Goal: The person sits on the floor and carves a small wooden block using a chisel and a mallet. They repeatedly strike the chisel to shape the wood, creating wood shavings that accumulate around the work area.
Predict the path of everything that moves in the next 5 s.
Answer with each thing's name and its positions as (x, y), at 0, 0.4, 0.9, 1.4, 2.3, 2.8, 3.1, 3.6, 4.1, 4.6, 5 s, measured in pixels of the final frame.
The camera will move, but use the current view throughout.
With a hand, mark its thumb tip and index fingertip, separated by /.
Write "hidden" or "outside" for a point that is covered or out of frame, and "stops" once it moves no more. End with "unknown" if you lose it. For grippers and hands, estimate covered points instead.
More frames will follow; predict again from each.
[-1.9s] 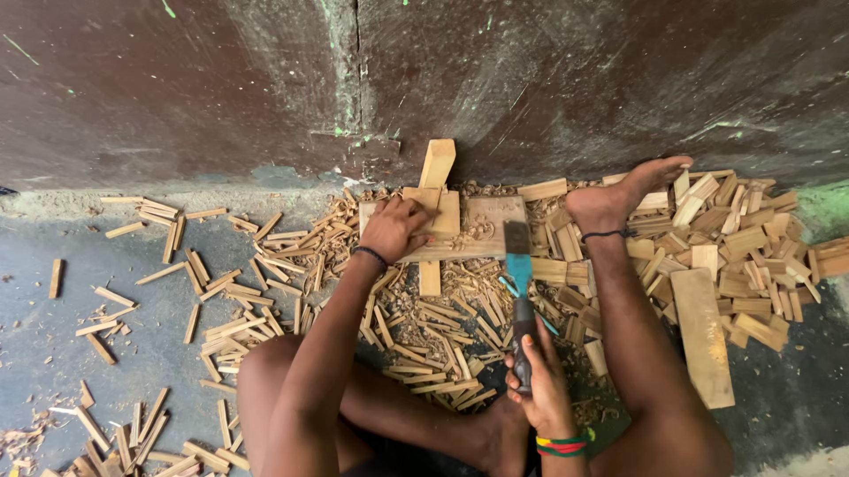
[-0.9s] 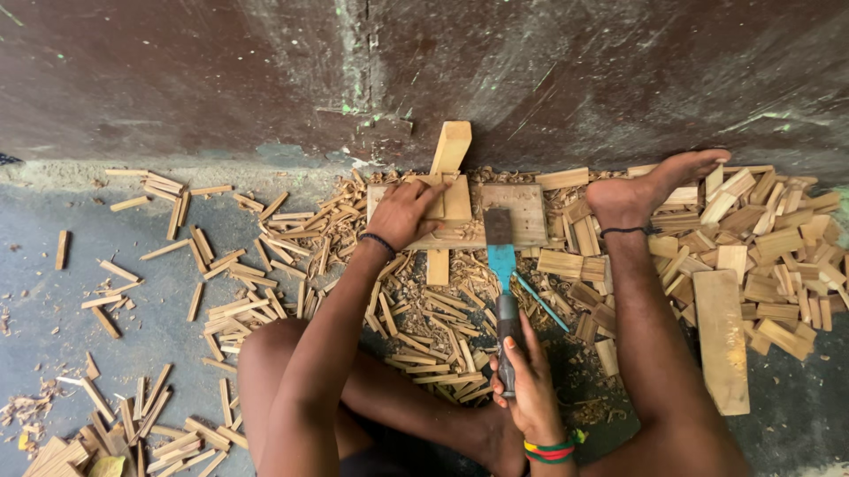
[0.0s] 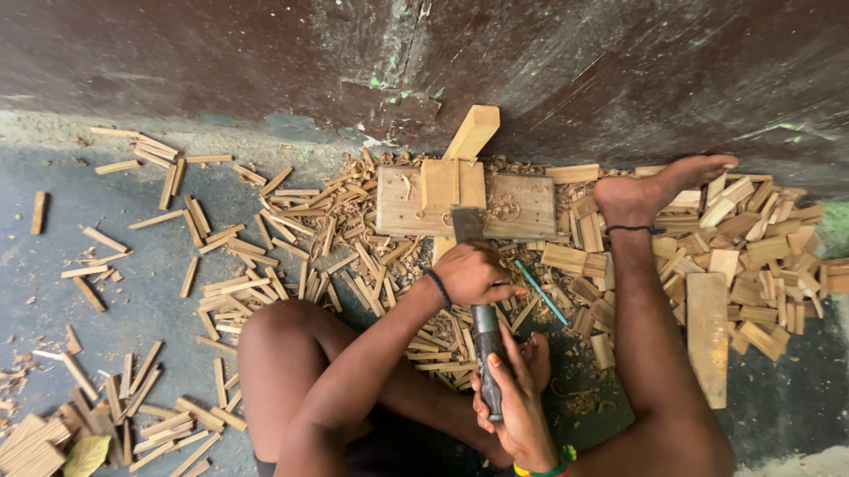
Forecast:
chisel with blue blade and dark handle: (483, 313) (486, 313) (486, 305) (482, 303) (536, 275) (514, 280) (527, 283) (492, 299) (483, 300) (479, 295) (480, 267)
left hand: (518, 293)/(498, 286) (519, 290)/(504, 286) (521, 281)/(503, 277) (515, 276)/(496, 272) (453, 205)/(448, 179) (458, 205)/(461, 190) (458, 213)/(461, 173) (531, 288)/(535, 250) (519, 282)/(499, 275) (514, 274)/(500, 269) (502, 239)/(494, 239)
right hand: (493, 360)/(500, 326) (494, 362)/(503, 326) (495, 354)/(505, 320) (483, 345)/(497, 311) (537, 311)/(545, 286) (516, 316)/(524, 291) (531, 322)/(539, 296) (500, 341)/(505, 309) (495, 344)/(499, 312) (481, 336)/(492, 304) (481, 297)/(490, 271)

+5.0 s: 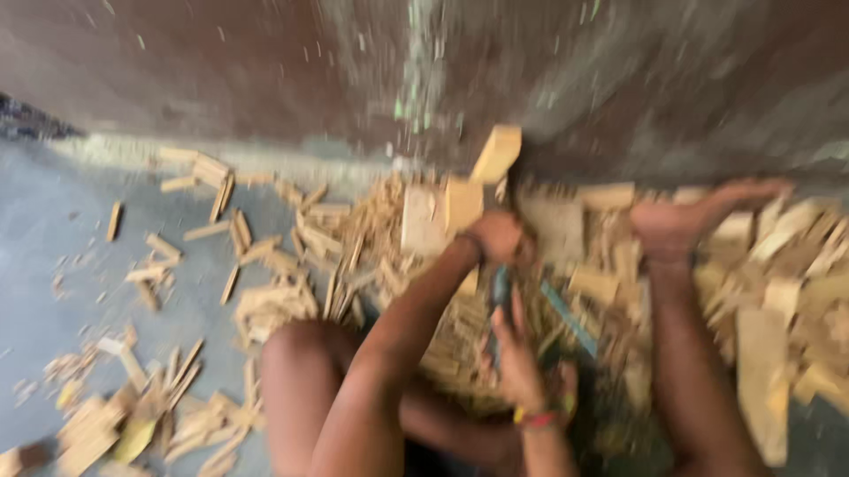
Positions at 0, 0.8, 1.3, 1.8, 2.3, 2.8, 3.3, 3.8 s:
chisel with blue blade and dark handle: (501, 281) (501, 295) (497, 278) (505, 260) (556, 311) stops
left hand: (525, 253)/(518, 253) (536, 277)/(522, 273) (538, 256)/(516, 252) (546, 239)/(534, 232) (480, 221)/(478, 197) (484, 217)/(487, 199) (482, 203)/(486, 191) (437, 208)/(442, 197)
right hand: (498, 311)/(511, 285) (513, 338)/(513, 310) (500, 314)/(512, 290) (518, 296)/(518, 272) (557, 348)/(563, 322) (558, 357)/(563, 329) (553, 356)/(565, 328) (545, 350)/(559, 323)

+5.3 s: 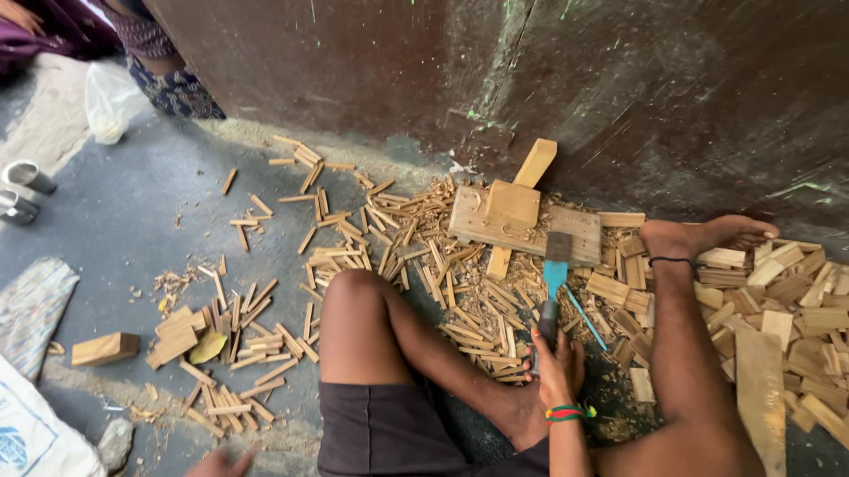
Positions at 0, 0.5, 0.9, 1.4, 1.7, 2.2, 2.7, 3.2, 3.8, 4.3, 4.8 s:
chisel with blue blade and dark handle: (550, 305) (550, 305) (559, 286) (559, 274) (555, 271) (563, 276) (546, 280) (550, 274) (550, 283) (553, 312) (546, 315)
yellow-green leaf: (207, 347) (207, 347) (207, 347) (207, 347) (212, 299) (222, 297) stops
bunch of small wooden sticks: (243, 311) (243, 311) (243, 311) (243, 311) (254, 274) (267, 279) stops
left hand: (264, 446)/(240, 467) (411, 353)/(399, 348) (305, 315)/(287, 299) (320, 321)/(290, 308) (319, 286)/(287, 272) (261, 342)/(221, 343) (280, 326)/(247, 317) (302, 364)/(291, 352) (273, 339)/(273, 334) (413, 246)/(424, 239) (535, 211)/(541, 213)
right hand: (536, 335)/(539, 333) (532, 335)/(536, 335) (533, 308)/(541, 315) (527, 297)/(536, 303) (526, 296)/(535, 301) (534, 298)/(542, 300) (521, 305)/(530, 308) (522, 301)/(533, 303) (522, 308)/(529, 315) (524, 341)/(536, 342) (518, 344)/(532, 338)

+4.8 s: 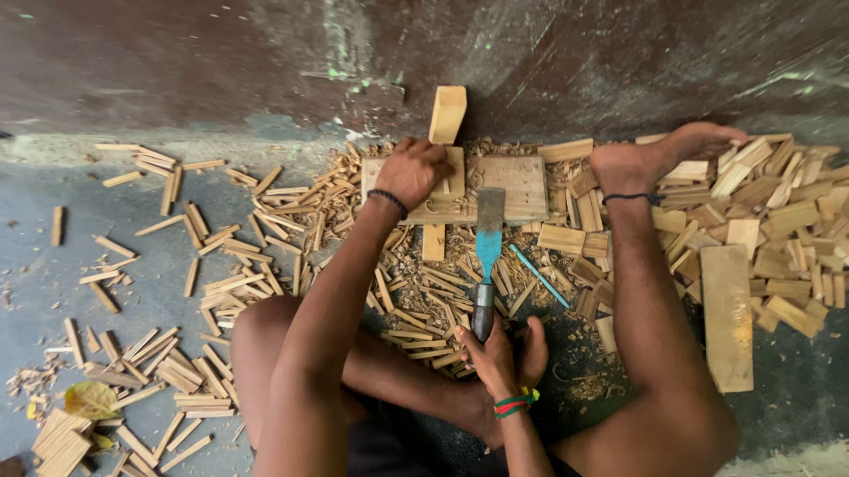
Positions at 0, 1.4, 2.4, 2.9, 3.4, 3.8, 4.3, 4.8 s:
chisel with blue blade and dark handle: (486, 285) (488, 286) (485, 290) (492, 292) (480, 306) (477, 305) stops
thin wooden strip: (446, 180) (448, 167) (446, 162) (438, 171) stops
left hand: (442, 171)/(451, 170) (444, 209)/(438, 148) (452, 164)/(436, 174) (452, 198)/(428, 162) (517, 292)/(504, 285) (516, 286)/(494, 286) (512, 283)/(497, 282) (508, 279)/(499, 276)
right hand: (460, 329)/(476, 312) (463, 327)/(478, 311) (464, 333)/(470, 322) (488, 342)/(486, 329) (482, 357)/(495, 317) (490, 350)/(493, 320) (489, 348)/(493, 318) (482, 347)/(489, 318)

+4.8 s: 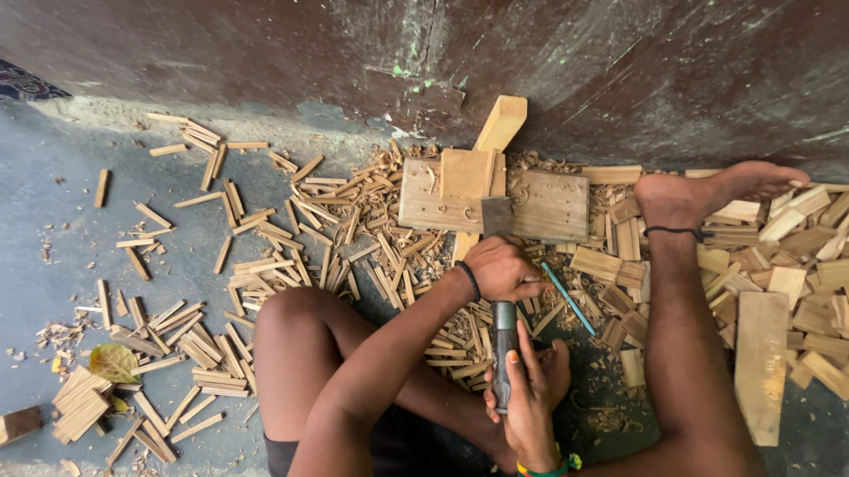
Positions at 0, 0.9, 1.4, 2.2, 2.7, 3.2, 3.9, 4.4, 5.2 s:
chisel with blue blade and dark handle: (504, 309) (511, 256) (503, 305) (499, 290) (507, 249) (517, 258) (534, 289) (515, 301) (510, 298)
left hand: (548, 287)/(536, 281) (562, 235)/(539, 232) (552, 280)/(539, 278) (544, 269)/(534, 265) (544, 229)/(529, 226) (530, 243)/(519, 234) (571, 276)/(574, 240) (562, 281)/(547, 275) (549, 275)/(531, 274)
right hand: (513, 353)/(520, 323) (521, 300)/(527, 269) (517, 347)/(523, 314) (504, 336)/(516, 305) (500, 292)/(518, 262) (520, 298)/(530, 266) (534, 338)/(551, 304) (527, 348)/(535, 310) (514, 346)/(526, 309)

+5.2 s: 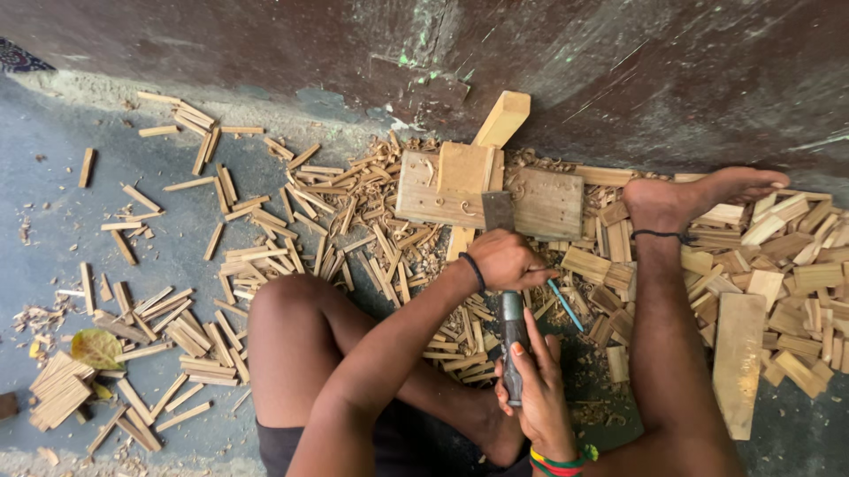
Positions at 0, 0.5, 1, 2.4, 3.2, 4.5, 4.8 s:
chisel with blue blade and dark handle: (511, 299) (495, 289) (512, 245) (501, 276) (509, 275) (528, 240) (569, 285)
left hand: (550, 278)/(531, 276) (536, 273)/(530, 268) (548, 235)/(521, 229) (542, 254)/(538, 249) (557, 252)/(538, 251) (568, 217)/(557, 205) (502, 237)/(497, 222)
right hand: (516, 346)/(526, 310) (490, 337)/(509, 305) (493, 287)/(518, 256) (500, 322)/(515, 287) (509, 319)/(523, 284) (529, 281)/(542, 248) (552, 326)/(573, 294)

